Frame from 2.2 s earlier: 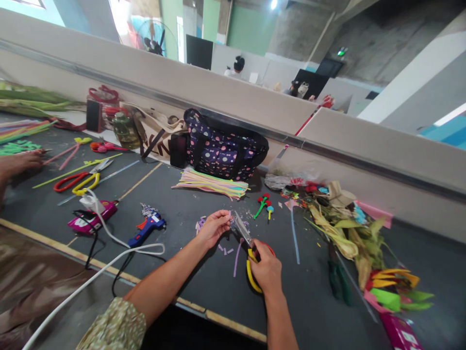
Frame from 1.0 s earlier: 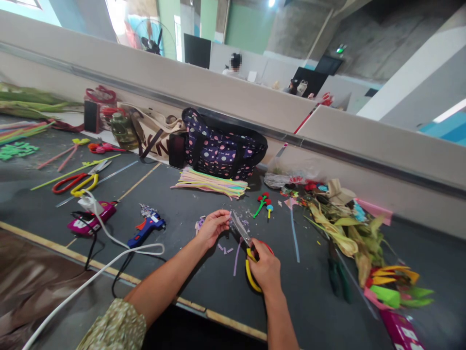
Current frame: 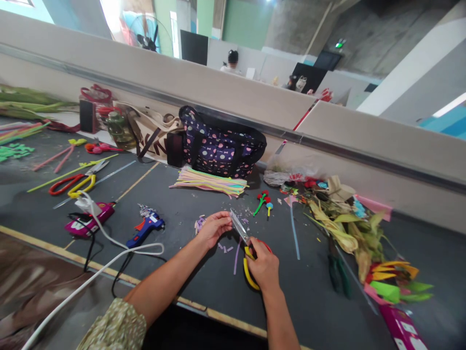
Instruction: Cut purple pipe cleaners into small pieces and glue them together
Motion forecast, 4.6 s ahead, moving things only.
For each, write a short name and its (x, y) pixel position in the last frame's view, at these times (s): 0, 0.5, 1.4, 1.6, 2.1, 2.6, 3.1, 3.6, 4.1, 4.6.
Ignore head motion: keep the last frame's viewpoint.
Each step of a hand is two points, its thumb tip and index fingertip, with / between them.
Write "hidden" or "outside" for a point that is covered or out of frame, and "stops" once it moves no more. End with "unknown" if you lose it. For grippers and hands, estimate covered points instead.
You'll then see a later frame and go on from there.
scissors with yellow and red handles: (248, 244) (248, 244) (247, 244) (247, 244) (247, 243) (247, 244) (255, 242) (260, 241) stops
left hand: (233, 220)/(230, 217) (233, 220)/(230, 218) (232, 221)/(230, 218) (232, 221)/(230, 218) (233, 222)/(231, 219) (234, 222)/(231, 218) (231, 219)/(229, 216) (210, 215)/(216, 214) (227, 240)/(231, 243) (221, 244)/(223, 246)
right hand: (252, 253)/(248, 242) (252, 253)/(247, 242) (251, 254)/(246, 242) (250, 255)/(246, 243) (251, 252)/(248, 241) (250, 252)/(247, 242) (259, 250)/(259, 240) stops

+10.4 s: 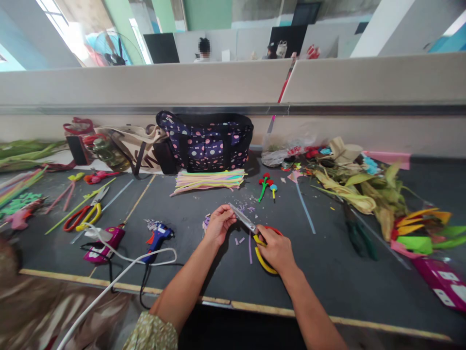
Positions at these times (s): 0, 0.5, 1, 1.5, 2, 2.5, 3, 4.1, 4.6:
left hand: (234, 211)/(231, 210) (234, 211)/(231, 209) (234, 211)/(232, 209) (234, 211)/(234, 206) (241, 225)/(242, 206) (239, 214)/(237, 204) (234, 210)/(232, 207) (235, 212)/(232, 210) (236, 214)/(233, 212)
right hand: (262, 239)/(256, 232) (263, 242)/(257, 235) (266, 238)/(263, 230) (268, 237)/(265, 227) (268, 236)/(263, 225) (270, 236)/(266, 226) (266, 240)/(260, 232) stops

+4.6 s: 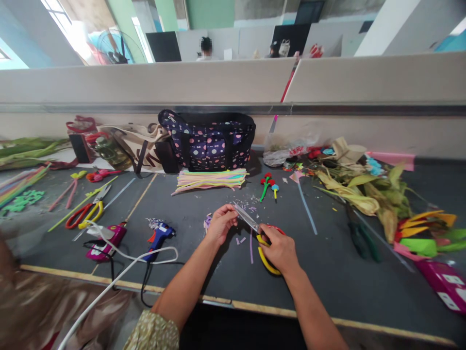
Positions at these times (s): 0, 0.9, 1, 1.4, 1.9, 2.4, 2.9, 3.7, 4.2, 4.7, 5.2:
scissors with yellow and red handles: (260, 231) (260, 232) (260, 232) (264, 227) (268, 226) (269, 226) (268, 226) (261, 229) (260, 229) (267, 226) (267, 227)
small purple pipe cleaner piece: (236, 211) (238, 211) (238, 211) (237, 209) (220, 204) hidden hidden hidden hidden hidden hidden
small purple pipe cleaner piece: (237, 241) (237, 241) (237, 241) (237, 241) (237, 241) (237, 241) (239, 240) (234, 209) (234, 208) (229, 208) (233, 209)
left hand: (238, 213)/(235, 211) (238, 212)/(235, 211) (239, 213)/(236, 211) (238, 212)/(236, 209) (221, 207)/(222, 202) (231, 216)/(237, 215) (237, 242)/(239, 243) (232, 208)/(232, 208) (234, 209)/(233, 207) (231, 206)/(230, 204) (232, 210)/(233, 212)
right hand: (266, 241)/(259, 231) (264, 241)/(259, 235) (265, 241)/(260, 235) (268, 237)/(266, 228) (272, 236)/(269, 226) (272, 235)/(270, 226) (271, 236)/(269, 227) (267, 240)/(260, 228) (266, 241)/(259, 230) (272, 236)/(268, 228) (270, 236)/(268, 226)

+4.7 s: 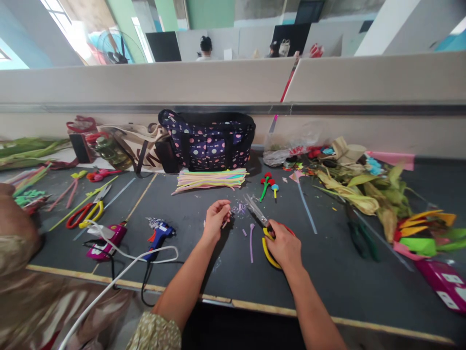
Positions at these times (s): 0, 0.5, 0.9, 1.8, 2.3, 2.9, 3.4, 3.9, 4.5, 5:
small purple pipe cleaner piece: (229, 207) (233, 209) (240, 205) (236, 207) (236, 208) (237, 205) stops
left hand: (231, 206)/(230, 204) (232, 210)/(233, 211) (240, 206)/(239, 208) (238, 207)/(235, 202) stops

